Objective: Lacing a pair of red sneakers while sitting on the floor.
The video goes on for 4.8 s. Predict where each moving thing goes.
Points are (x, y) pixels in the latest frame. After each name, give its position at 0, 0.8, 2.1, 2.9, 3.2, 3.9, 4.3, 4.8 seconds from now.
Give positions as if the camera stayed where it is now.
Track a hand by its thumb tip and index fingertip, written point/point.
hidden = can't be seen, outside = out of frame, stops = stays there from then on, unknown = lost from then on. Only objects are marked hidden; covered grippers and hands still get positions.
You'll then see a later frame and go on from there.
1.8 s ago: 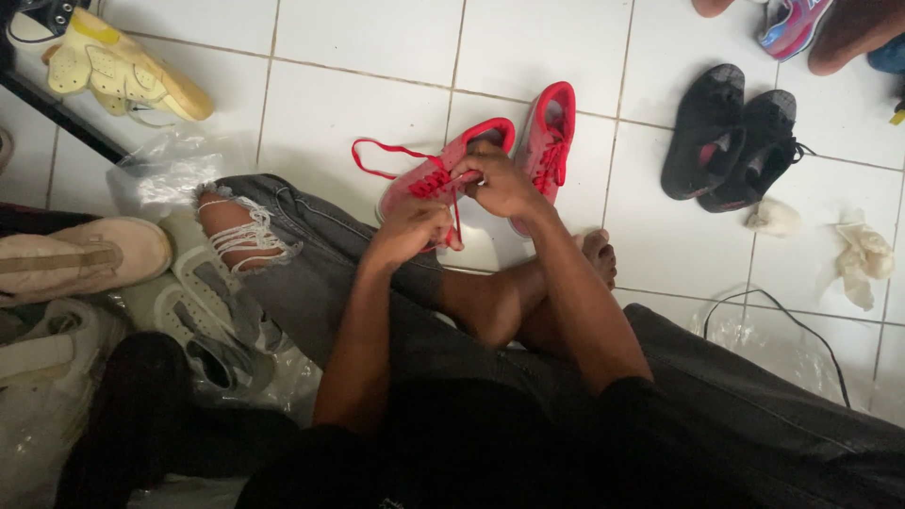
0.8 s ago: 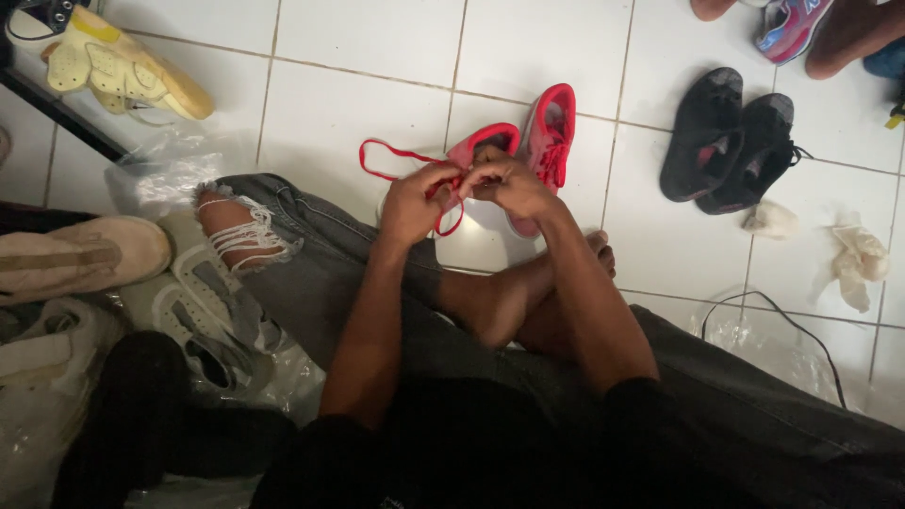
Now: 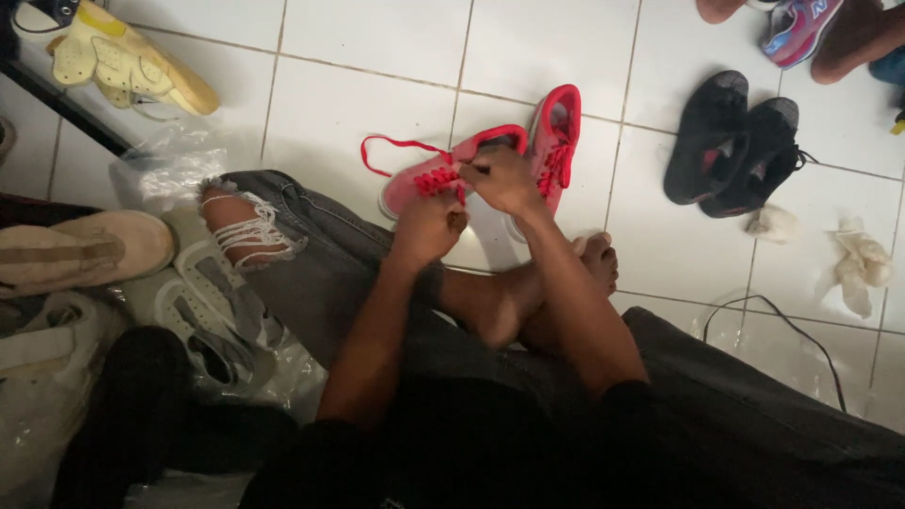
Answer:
red shoelace: (438, 175) (437, 178) (442, 189) (439, 184) (436, 183) (450, 194) stops
left hand: (464, 215)/(460, 217) (461, 219)/(452, 219) (473, 258)/(463, 253) (470, 217)/(456, 213) (465, 203)/(461, 208) (437, 183)/(436, 158) (438, 172)/(438, 169) (444, 177)/(451, 164)
right hand: (455, 167)/(474, 186) (455, 180)/(453, 176) (476, 177)/(487, 166) (473, 159)/(471, 161) (468, 176)/(471, 167) (472, 174)/(482, 156) (464, 174)/(468, 162) (476, 166)/(477, 149)

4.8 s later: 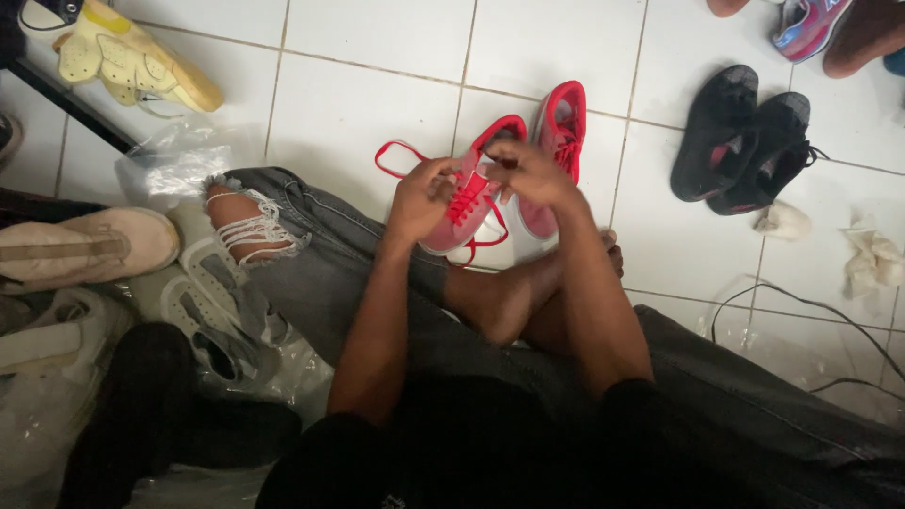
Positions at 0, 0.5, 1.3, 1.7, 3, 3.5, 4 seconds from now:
red shoelace: (462, 198) (467, 197) (467, 195) (466, 195) (453, 182) (460, 183) (464, 191)
left hand: (453, 180)/(460, 167) (455, 183)/(457, 176) (448, 185)/(448, 173) (480, 198)/(485, 188) (445, 166)/(449, 155) (422, 159)/(426, 152) (453, 170)/(456, 166)
right hand: (485, 170)/(486, 152) (493, 212)/(492, 207) (506, 204)/(506, 206) (487, 190)/(497, 207) (468, 194)/(467, 190) (516, 224)/(517, 215) (514, 202)/(503, 199)

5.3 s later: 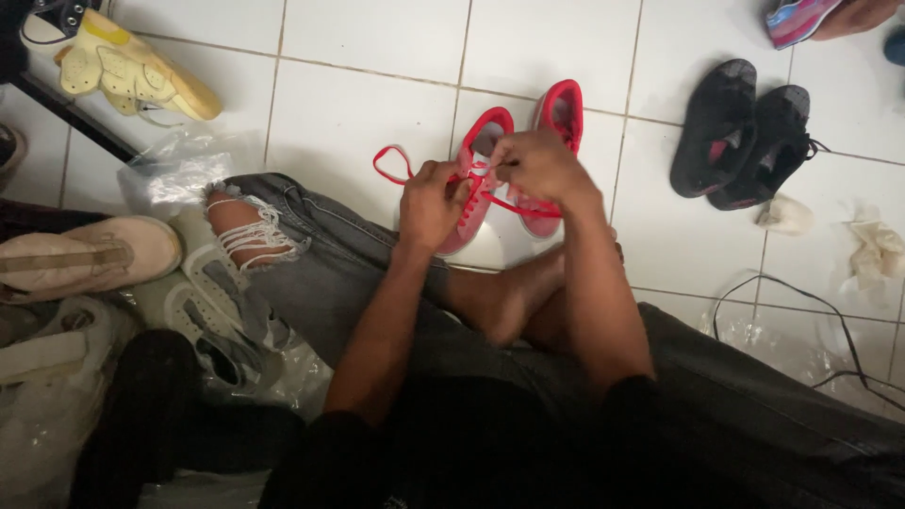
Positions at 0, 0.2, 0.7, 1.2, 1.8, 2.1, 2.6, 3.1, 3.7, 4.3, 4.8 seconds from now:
left hand: (470, 183)/(459, 173) (466, 182)/(462, 175) (462, 182)/(461, 177) (460, 182)/(460, 172) (456, 178)/(458, 168) (456, 174)/(457, 167) (444, 173)/(448, 172) (427, 168)/(430, 163) (387, 153)/(389, 150) (463, 187)/(456, 175) (433, 169)/(438, 171)
right hand: (490, 184)/(488, 175) (487, 179)/(484, 171) (477, 177)/(473, 174) (478, 180)/(472, 178) (473, 184)/(467, 173) (471, 182)/(467, 174) (480, 170)/(479, 181) (485, 168)/(484, 180) (490, 167)/(489, 181) (487, 170)/(487, 180) (482, 167)/(486, 180)

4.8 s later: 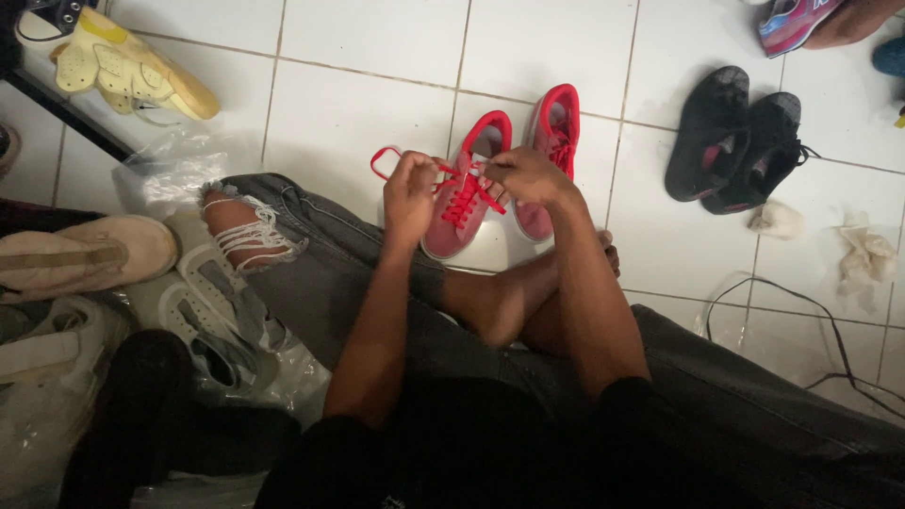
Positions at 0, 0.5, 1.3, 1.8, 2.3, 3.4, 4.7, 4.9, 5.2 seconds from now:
red sneaker: (467, 184) (468, 185) (470, 186) (472, 190) (465, 168) (488, 177) (499, 175) stops
red shoelace: (457, 189) (446, 185) (464, 197) (462, 197) (451, 179) (474, 185) (514, 161) (522, 162) (528, 164)
left hand: (432, 169)/(437, 171) (386, 153)/(389, 154) (459, 185)/(457, 177) (452, 178)/(452, 175) (432, 155)/(430, 153) (461, 181)/(457, 178) (484, 170)/(485, 157) (495, 175)/(493, 160) (501, 179)/(494, 170)
right hand: (480, 167)/(483, 181) (488, 177)/(489, 180) (478, 178)/(485, 172) (484, 175)/(488, 175) (447, 154)/(462, 145) (498, 154)/(500, 140) (573, 121)/(578, 137) (593, 129)/(587, 142) (618, 123)/(609, 136)

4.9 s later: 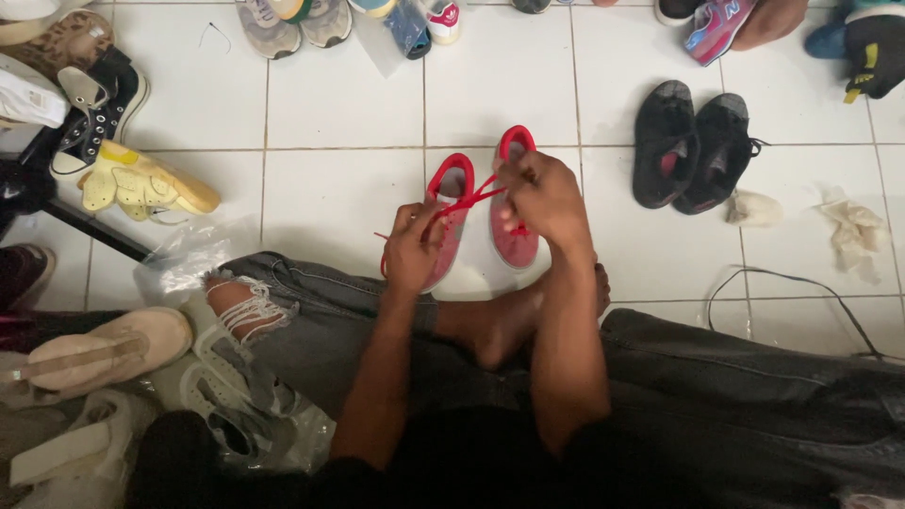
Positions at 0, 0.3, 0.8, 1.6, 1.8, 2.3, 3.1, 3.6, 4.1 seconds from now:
red shoelace: (458, 206) (462, 208) (454, 223) (440, 223) (442, 230) (434, 220) (438, 229) stops
left hand: (443, 220)/(440, 207) (450, 223)/(442, 216) (452, 233)/(451, 226) (417, 228)/(423, 208) (441, 232)/(443, 223) (381, 217)/(382, 217) (433, 226)/(436, 219) stops
right hand: (502, 170)/(504, 181) (518, 162)/(518, 173) (502, 209)/(517, 184) (466, 222)/(463, 216) (455, 229)/(454, 223) (466, 222)/(464, 219) (456, 225)/(451, 223) (454, 217)/(448, 211) (451, 220)/(447, 214)

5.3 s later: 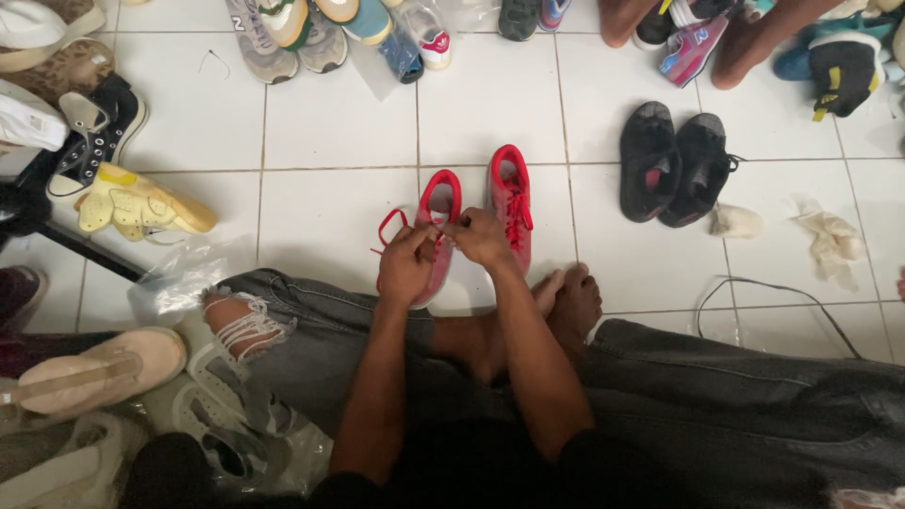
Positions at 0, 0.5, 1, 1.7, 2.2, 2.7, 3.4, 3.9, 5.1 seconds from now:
red sneaker: (434, 238) (436, 233) (438, 244) (437, 247) (436, 246) (436, 245) (439, 244) (439, 244) (457, 241)
red shoelace: (431, 243) (435, 240) (440, 248) (442, 250) (445, 244) (450, 238) (439, 246) (438, 242) (454, 248)
left hand: (428, 241)/(438, 229) (435, 254)/(443, 227) (438, 256)/(448, 239) (439, 246)/(443, 235) (436, 244)/(439, 236) (436, 243)/(441, 234) (420, 243)/(414, 210) (418, 245)/(408, 209) (449, 249)/(447, 213)
right hand: (445, 231)/(455, 239) (450, 225)/(459, 226) (450, 231)/(454, 228) (451, 239)/(454, 236) (457, 225)/(468, 230) (492, 193)/(485, 202) (458, 242)/(458, 239) (452, 229)/(454, 229) (475, 242)/(483, 245)

